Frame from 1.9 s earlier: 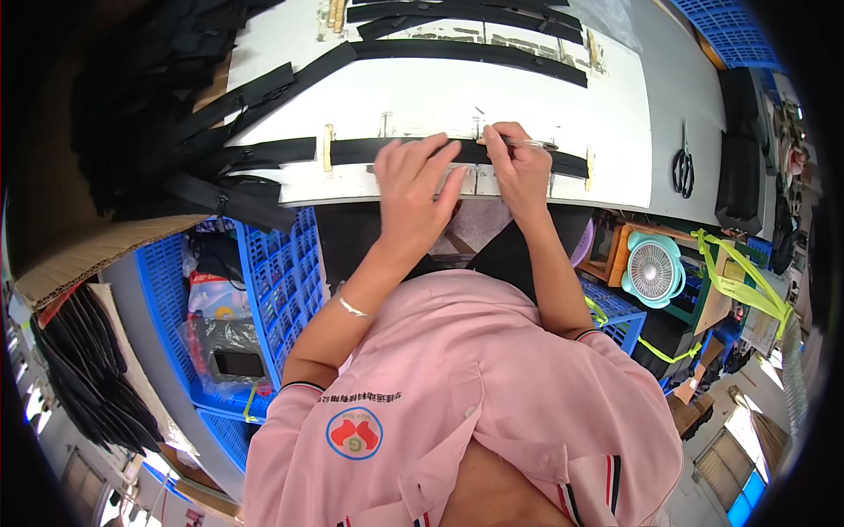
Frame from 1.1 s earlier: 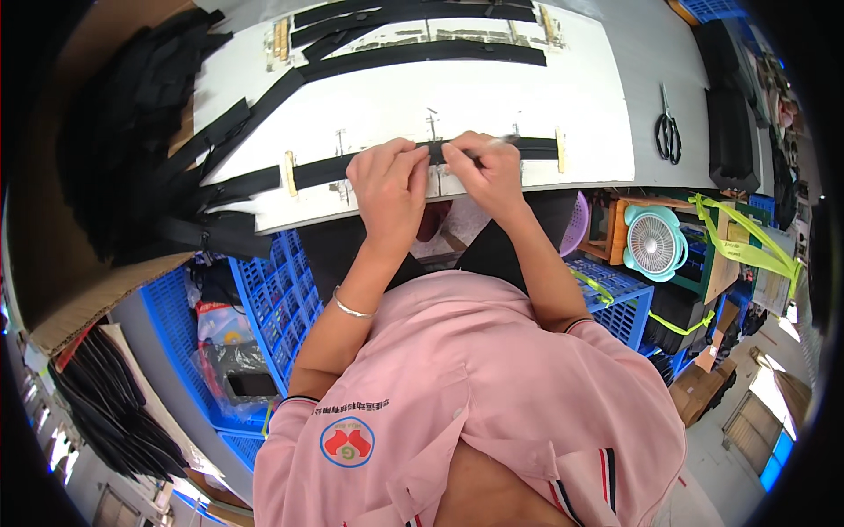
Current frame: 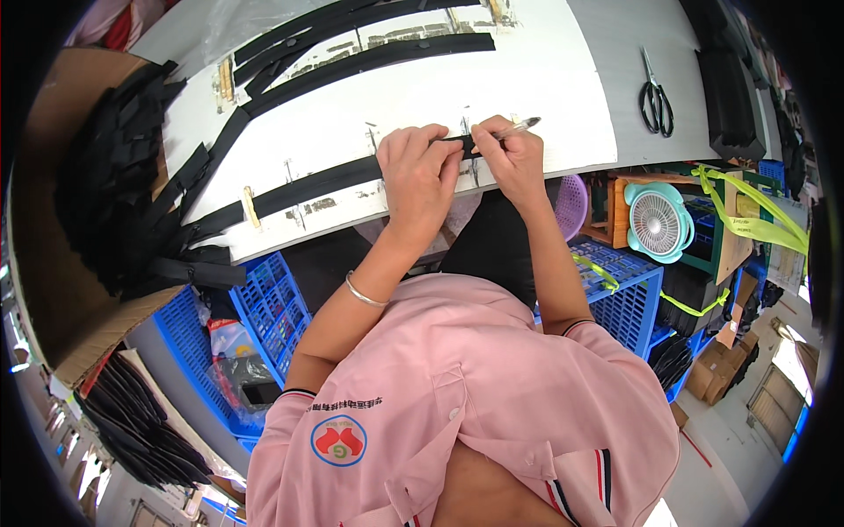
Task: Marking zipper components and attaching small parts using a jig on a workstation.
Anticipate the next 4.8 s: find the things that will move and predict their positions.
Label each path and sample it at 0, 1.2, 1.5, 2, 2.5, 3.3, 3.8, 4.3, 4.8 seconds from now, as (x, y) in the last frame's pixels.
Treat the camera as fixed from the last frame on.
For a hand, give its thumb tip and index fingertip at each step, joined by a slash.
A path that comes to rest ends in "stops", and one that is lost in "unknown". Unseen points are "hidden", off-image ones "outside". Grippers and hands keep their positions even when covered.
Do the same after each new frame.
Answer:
silver marking pen: (512, 129) (543, 138) (528, 139) (516, 133) (524, 164) (495, 200) (510, 197) (500, 189) (349, 152)
black zipper: (382, 166) (372, 84) stops
black zipper: (214, 161) (197, 169) (199, 169) (202, 165) (230, 188) (382, 180) (371, 162) (362, 169) (358, 173)
left hand: (457, 156)/(454, 150) (237, 128)/(221, 113) (230, 130)/(223, 130) (227, 124)/(220, 118) (349, 117)/(344, 115) (359, 220)/(341, 192) (340, 211)/(313, 178) (330, 220)/(293, 191) (335, 219)/(295, 191)
right hand: (473, 131)/(473, 138) (492, 119)/(490, 115) (483, 121)/(481, 119) (477, 117)/(476, 114) (491, 124)/(491, 110) (486, 169)/(495, 148) (500, 165)/(505, 147) (469, 156)/(469, 135) (310, 170)/(315, 165)

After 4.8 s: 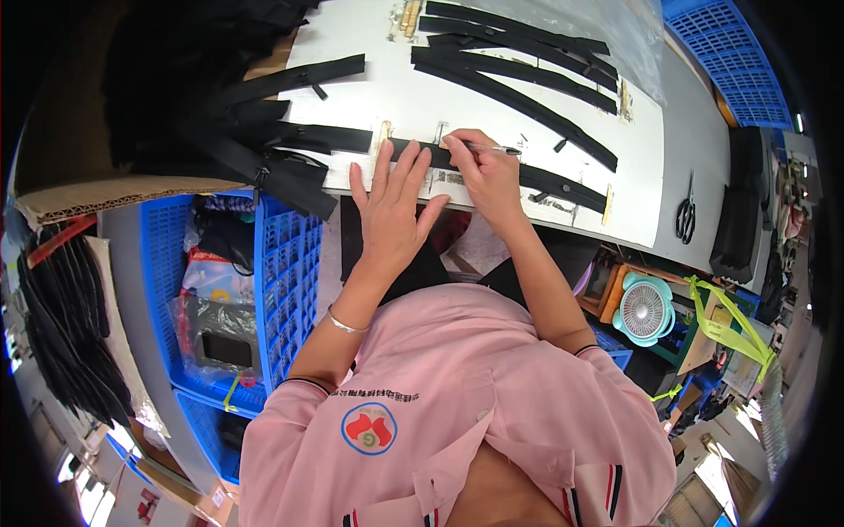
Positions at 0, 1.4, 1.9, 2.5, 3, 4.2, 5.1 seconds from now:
silver marking pen: (491, 149) (561, 172) (550, 173) (547, 177) (612, 199) (614, 204) (618, 208)
black zipper: (508, 171) (501, 171) (503, 174) (502, 173) (504, 174) (491, 173) (510, 115)
black zipper: (303, 136) (303, 136) (303, 136) (303, 136) (303, 136) (303, 136) (310, 119)
left hand: (443, 199)/(425, 155) (437, 199)/(422, 155) (503, 217)/(501, 178) (496, 214)/(499, 177) (504, 211)/(504, 180) (551, 201)/(566, 178) (323, 137)/(326, 126)
right hand: (449, 144)/(448, 142) (530, 157)/(523, 160) (523, 158)/(520, 159) (522, 173)/(519, 181) (590, 181)/(581, 180) (585, 193)/(577, 200) (593, 188)/(586, 187)

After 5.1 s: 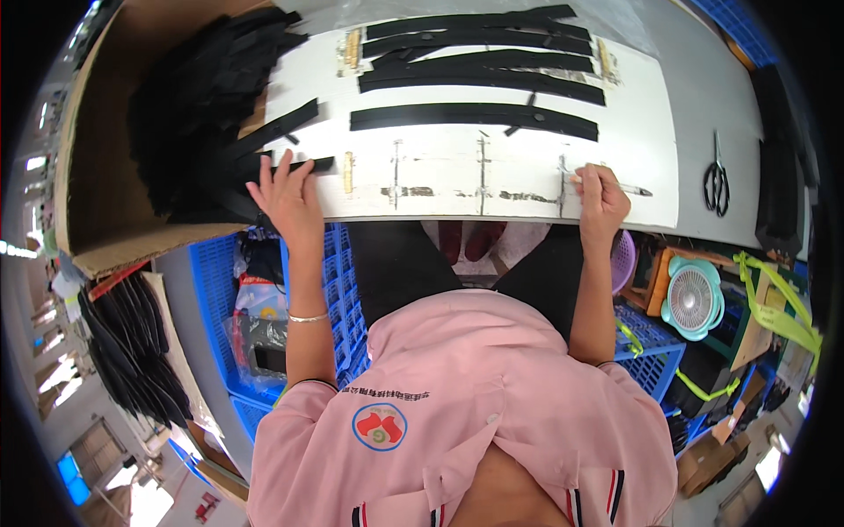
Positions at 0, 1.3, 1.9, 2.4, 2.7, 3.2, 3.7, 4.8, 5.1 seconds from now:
silver marking pen: (620, 187) (592, 241) (456, 153) (443, 157) (439, 161) (518, 163) (527, 160) (610, 179) (605, 182)
black zipper: (280, 169) (472, 171) (473, 174) (469, 172) (466, 173) (466, 172) (474, 173) stops
left hand: (309, 175)/(309, 164) (407, 203)/(389, 168) (415, 201)/(395, 170) (418, 200)/(396, 171) unknown
right hand: (586, 169)/(579, 170) (595, 203)/(594, 188) (414, 157)/(414, 154) (409, 157)/(412, 153) (407, 170)/(410, 168) (474, 156)/(472, 162) (493, 153)/(494, 159) (578, 164)/(574, 167) (574, 167)/(571, 166)

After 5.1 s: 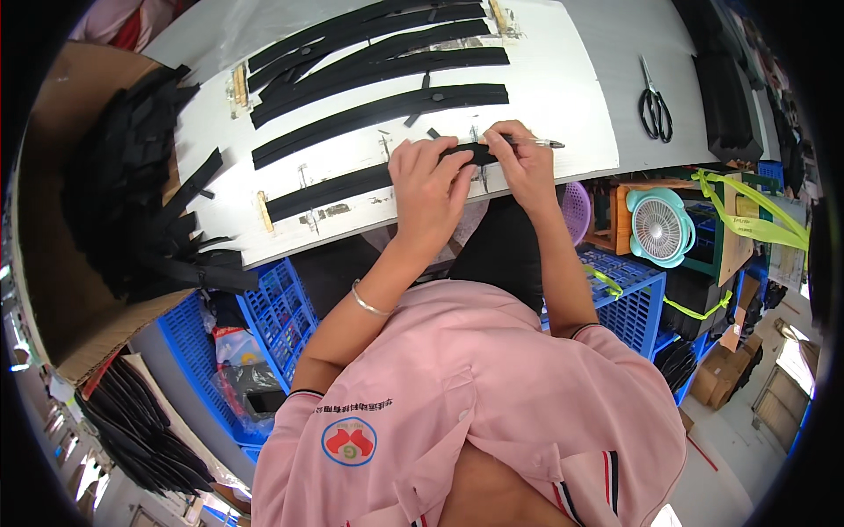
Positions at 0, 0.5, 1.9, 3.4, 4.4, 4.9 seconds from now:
silver marking pen: (530, 141) (524, 146) (539, 146) (525, 196) (357, 170) (356, 177)
black zipper: (390, 174) (392, 173) (373, 69) hidden hidden hidden
black zipper: (185, 192) (185, 192) (198, 201) (375, 177) (375, 179) (384, 175)
left hand: (463, 169)/(462, 158) (469, 163)/(469, 155) (244, 150)/(238, 142) (345, 220)/(312, 193) (354, 218)/(311, 191) (352, 218)/(311, 192)
right hand: (492, 135)/(490, 135) (487, 141)/(487, 138) (496, 135)/(495, 134) (498, 161)/(499, 139) (323, 181)/(324, 173) (327, 197)/(330, 194)

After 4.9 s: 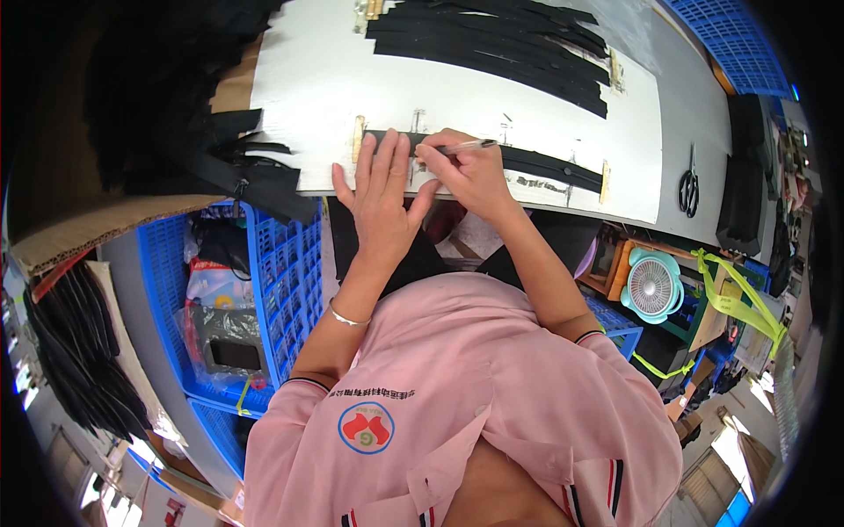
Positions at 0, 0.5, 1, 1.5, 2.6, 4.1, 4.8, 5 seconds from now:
silver marking pen: (462, 146) (548, 156) (542, 158) (563, 168) (598, 174) (619, 178) (627, 167) (607, 173)
black zipper: (498, 155) (486, 155) (491, 156) (489, 156) (480, 156) (489, 100) stops
black zipper: hidden hidden hidden hidden hidden (226, 146) (306, 103) (414, 133)
left hand: (430, 184)/(403, 142) (449, 184)/(426, 139) (484, 178)/(491, 162) (479, 177)/(488, 161) (551, 177)/(554, 165) (255, 172)/(260, 123) (374, 127)/(392, 84) (478, 164)/(501, 134)
right hand: (425, 152)/(425, 152) (515, 142)/(510, 143) (510, 145)/(509, 146) (527, 160)/(522, 169) (573, 160)/(567, 161) (589, 159)/(581, 156) (597, 150)/(587, 144) (588, 144)/(585, 128)

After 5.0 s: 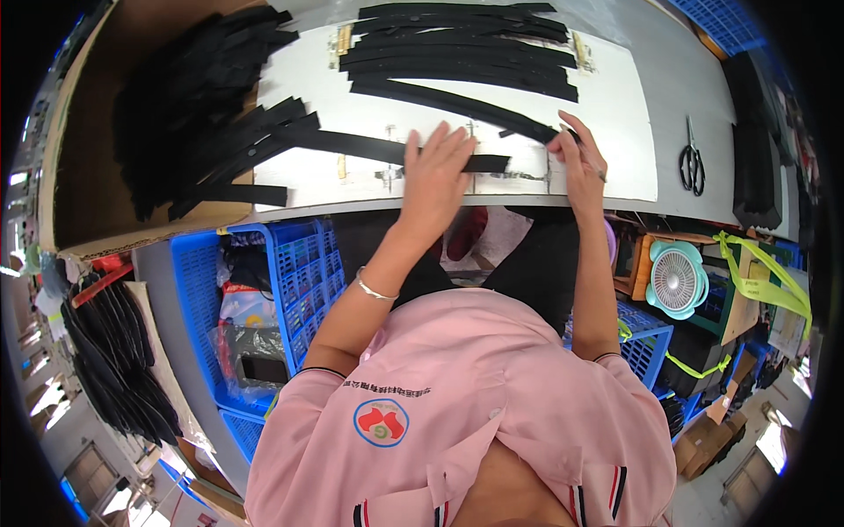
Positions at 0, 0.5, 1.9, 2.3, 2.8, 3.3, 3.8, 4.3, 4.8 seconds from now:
silver marking pen: (589, 161) (548, 223) (570, 215) (572, 215) (440, 127) (426, 136) (419, 144) (515, 135) (503, 138)
black zipper: (462, 105) (471, 88) stops
black zipper: (393, 152) (450, 167) (466, 152) (466, 155) (475, 157) (471, 157) stops
left hand: (458, 171)/(472, 140) (531, 180)/(529, 165) (416, 196)/(391, 157) (411, 197)/(380, 158) (415, 196)/(381, 156) unknown
right hand: (564, 134)/(559, 120) (546, 191)/(558, 171) (565, 186)/(573, 167) (568, 181)/(575, 161) (404, 136)/(404, 134) (396, 140)/(400, 137) (393, 155)/(401, 157) (479, 134)/(478, 137) (476, 137)/(479, 141)

